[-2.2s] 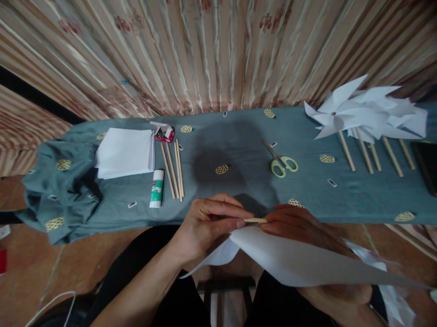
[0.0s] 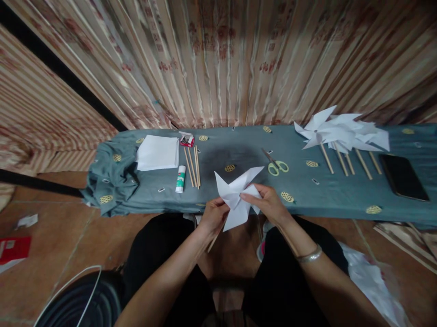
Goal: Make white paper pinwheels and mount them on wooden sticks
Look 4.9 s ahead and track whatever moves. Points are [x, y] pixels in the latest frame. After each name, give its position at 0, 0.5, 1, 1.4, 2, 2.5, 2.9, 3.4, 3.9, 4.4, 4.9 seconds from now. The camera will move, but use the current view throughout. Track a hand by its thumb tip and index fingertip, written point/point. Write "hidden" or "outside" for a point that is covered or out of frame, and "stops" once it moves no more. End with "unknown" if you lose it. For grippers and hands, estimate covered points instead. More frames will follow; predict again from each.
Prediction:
white paper pinwheel: [238, 195] [236, 194] [236, 191] [234, 192] [233, 194] [232, 194] [233, 194] [228, 195] [225, 196] [227, 200] [229, 201]
wooden stick: [213, 242] [212, 237] [209, 235] hidden hidden hidden [205, 243] [214, 247] [217, 247] [219, 248] [221, 247]
left hand: [245, 205]/[239, 200] [239, 203]/[236, 197] [231, 198]/[235, 196] [240, 201]/[236, 192] [233, 197]/[233, 195] [234, 197]/[233, 196] [228, 203]/[231, 200] [230, 215]/[233, 214] [227, 212]/[232, 214] [227, 214]/[232, 221] [229, 213]/[233, 221]
right hand: [239, 197]/[241, 195] [236, 196]/[239, 193] [238, 191]/[239, 190] [236, 192]/[238, 192] [233, 197]/[235, 193] [233, 194]/[234, 192] [235, 195]/[235, 189] [229, 196]/[229, 191] [224, 198]/[230, 195] [229, 201]/[237, 198] [231, 201]/[241, 194]

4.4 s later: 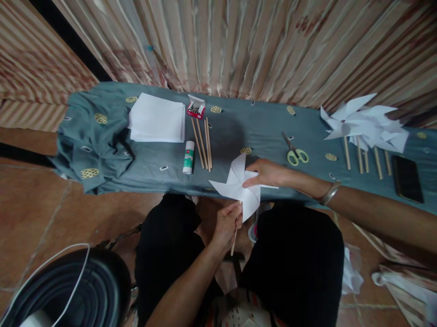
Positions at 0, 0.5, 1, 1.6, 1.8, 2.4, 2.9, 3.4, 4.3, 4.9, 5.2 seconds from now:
white paper pinwheel: [241, 186] [243, 187] [242, 187] [241, 187] [242, 187] [242, 187] [241, 186] [244, 184] [250, 148] [271, 111] [256, 107]
wooden stick: [235, 238] [237, 237] [235, 234] [231, 236] [231, 234] [232, 232] [231, 234] [234, 234] [240, 200] [265, 163] [263, 157]
left hand: [247, 203]/[247, 210] [248, 202]/[248, 210] [245, 201]/[247, 207] [244, 199]/[247, 208] [244, 199]/[247, 206] [243, 198]/[244, 214] [243, 200]/[245, 213] [248, 199]/[247, 212] [253, 176]/[249, 179] [281, 147]/[272, 142] [272, 156]/[269, 150]
right hand: [243, 188]/[253, 185] [245, 187]/[258, 182] [245, 187]/[256, 184] [245, 186]/[254, 185] [244, 187]/[254, 185] [242, 187]/[253, 186] [242, 187]/[251, 185] [246, 186]/[256, 181] [290, 157]/[284, 153] [247, 178]/[245, 188] [254, 173]/[254, 186]

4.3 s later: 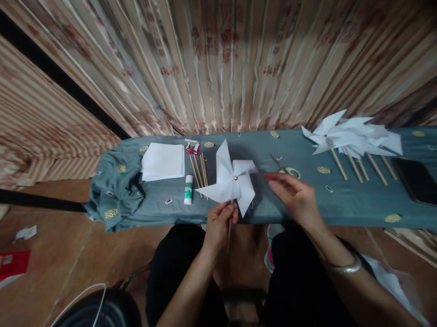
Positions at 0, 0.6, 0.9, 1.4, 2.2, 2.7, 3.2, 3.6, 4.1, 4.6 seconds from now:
white paper pinwheel: [234, 179] [246, 147] [234, 145] [250, 152] [257, 158] [266, 159] [264, 158] [258, 158] [264, 154] [265, 154]
wooden stick: [230, 227] [250, 189] [248, 184] [251, 193] [247, 192] [249, 192] [251, 193] [252, 193] stops
left hand: [238, 203]/[237, 206] [257, 176]/[252, 171] [253, 183]/[253, 177] [253, 190]/[256, 184] [250, 190]/[258, 188] [258, 193]/[263, 192] [258, 192]/[262, 192] [255, 191]/[259, 187] stops
right hand: [268, 183]/[265, 178] [238, 204]/[239, 213] [243, 199]/[246, 211] [270, 176]/[265, 177] [264, 188]/[261, 199] [295, 171]/[295, 152] [289, 172]/[291, 154] [274, 183]/[269, 177] [279, 174]/[274, 187] [281, 175]/[278, 186]

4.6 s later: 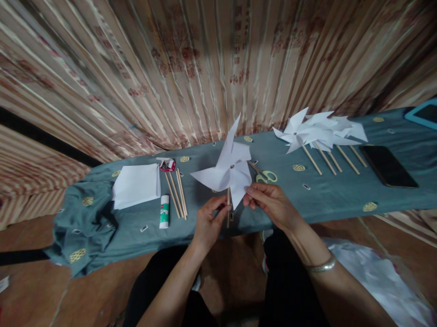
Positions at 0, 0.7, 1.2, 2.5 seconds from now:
white paper pinwheel: [231, 167] [235, 170] [235, 170] [255, 148]
wooden stick: [229, 207] [229, 211] [231, 208] [258, 196]
left hand: [229, 207]/[233, 200] [232, 207]/[234, 208] [232, 207]/[235, 201] [256, 193]/[248, 180]
right hand: [244, 189]/[246, 200] [274, 177]/[272, 171] [252, 187]/[254, 183] [257, 202]/[256, 205]

